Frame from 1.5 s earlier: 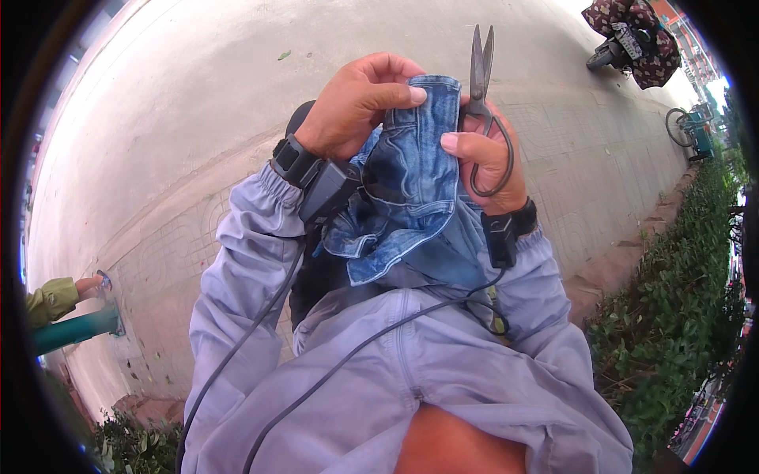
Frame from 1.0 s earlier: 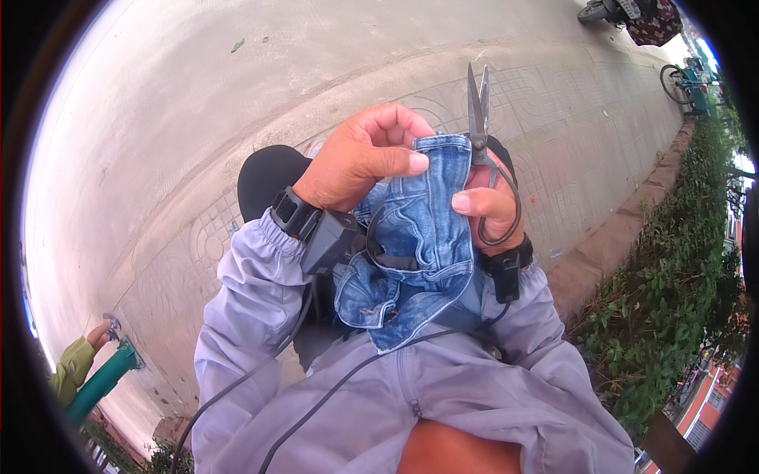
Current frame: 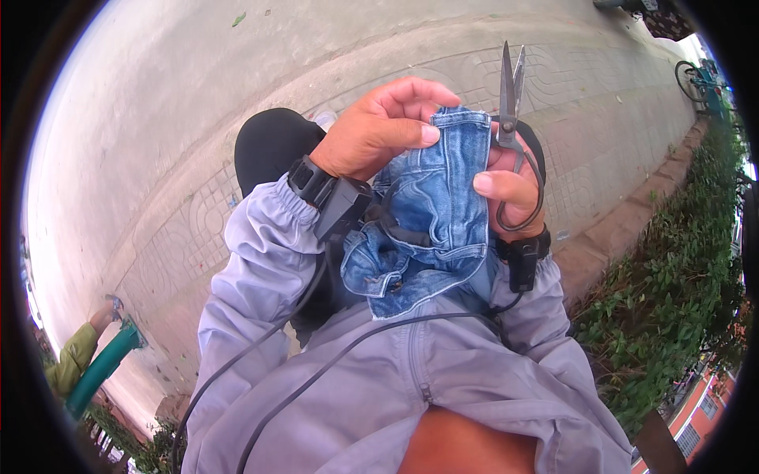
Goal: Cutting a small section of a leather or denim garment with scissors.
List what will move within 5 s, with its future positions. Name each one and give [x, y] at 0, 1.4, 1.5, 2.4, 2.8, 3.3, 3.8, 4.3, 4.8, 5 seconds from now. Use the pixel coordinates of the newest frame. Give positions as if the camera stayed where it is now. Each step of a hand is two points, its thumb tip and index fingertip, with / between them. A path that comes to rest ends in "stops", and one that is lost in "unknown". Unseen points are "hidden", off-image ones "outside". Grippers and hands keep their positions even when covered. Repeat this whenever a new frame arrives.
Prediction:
blue denim jeans: [427, 219] [367, 237] [361, 233] [363, 234] [358, 212] [366, 198] [358, 175] [387, 188] stops
dark metal scissors: [508, 130] [457, 121] [434, 127] [395, 123] [389, 76] [391, 62] [391, 21] [437, 71] [438, 75] [445, 72]
left hand: [434, 132]/[454, 105] [224, 266]/[212, 265] [220, 267]/[211, 265] [203, 256]/[193, 244] [321, 270]/[334, 235] [305, 216]/[330, 193] [219, 169]/[246, 116] [357, 163]/[356, 138] [355, 183]/[358, 153] [356, 179]/[359, 157]
right hand: [487, 178]/[465, 126] [437, 169]/[441, 143] [419, 172]/[423, 146] [383, 164]/[381, 125] [369, 124]/[372, 87] [373, 106]/[371, 72] [370, 75]/[366, 33] [415, 111]/[419, 76] [421, 115]/[428, 75] [427, 108]/[437, 69]

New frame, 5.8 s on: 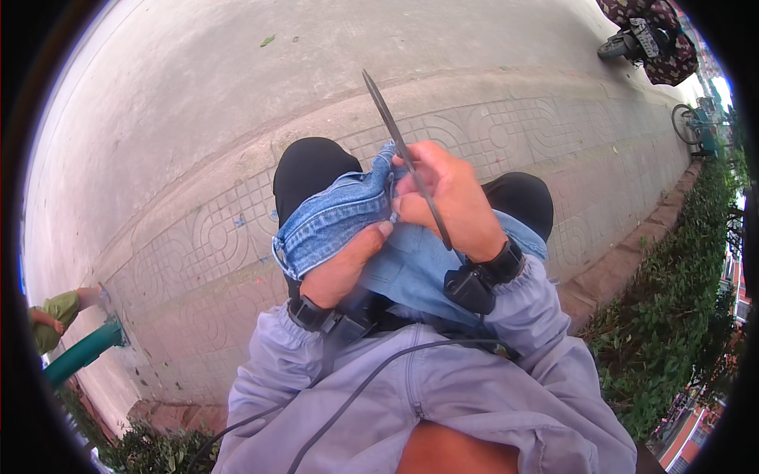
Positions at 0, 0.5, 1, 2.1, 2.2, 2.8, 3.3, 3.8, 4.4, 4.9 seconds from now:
dark metal scissors: [407, 156] [410, 156] [411, 155] [425, 160] [425, 161] [426, 157] [437, 166] [423, 166] [444, 167] [449, 232]
left hand: [384, 225]/[386, 205] [388, 225]/[390, 209] [391, 220]/[398, 212] [372, 214]/[389, 206] [370, 216]/[387, 210] [370, 217]/[394, 211] [379, 211]/[388, 196] [384, 212]/[393, 194] [384, 214]/[389, 188] [360, 201]/[378, 191]
right hand: [397, 197]/[399, 166] [393, 200]/[398, 165] [397, 200]/[395, 165] [408, 202]/[406, 170] [407, 203]/[406, 170] [404, 197]/[404, 161] [406, 209]/[417, 162] [403, 204]/[411, 165] [417, 206]/[421, 171] [467, 267]/[433, 255]

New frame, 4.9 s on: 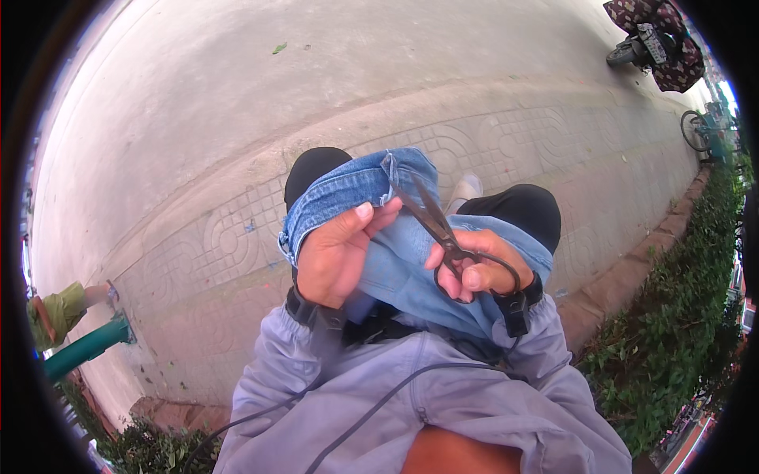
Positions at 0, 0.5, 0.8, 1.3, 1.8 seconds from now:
dark metal scissors: [447, 241] [435, 256] [434, 255] [425, 252] [427, 250]
right hand: [464, 275]/[432, 263] [459, 283]/[426, 280] [458, 282]/[424, 280] [449, 276]/[412, 281] [458, 273]/[414, 279]

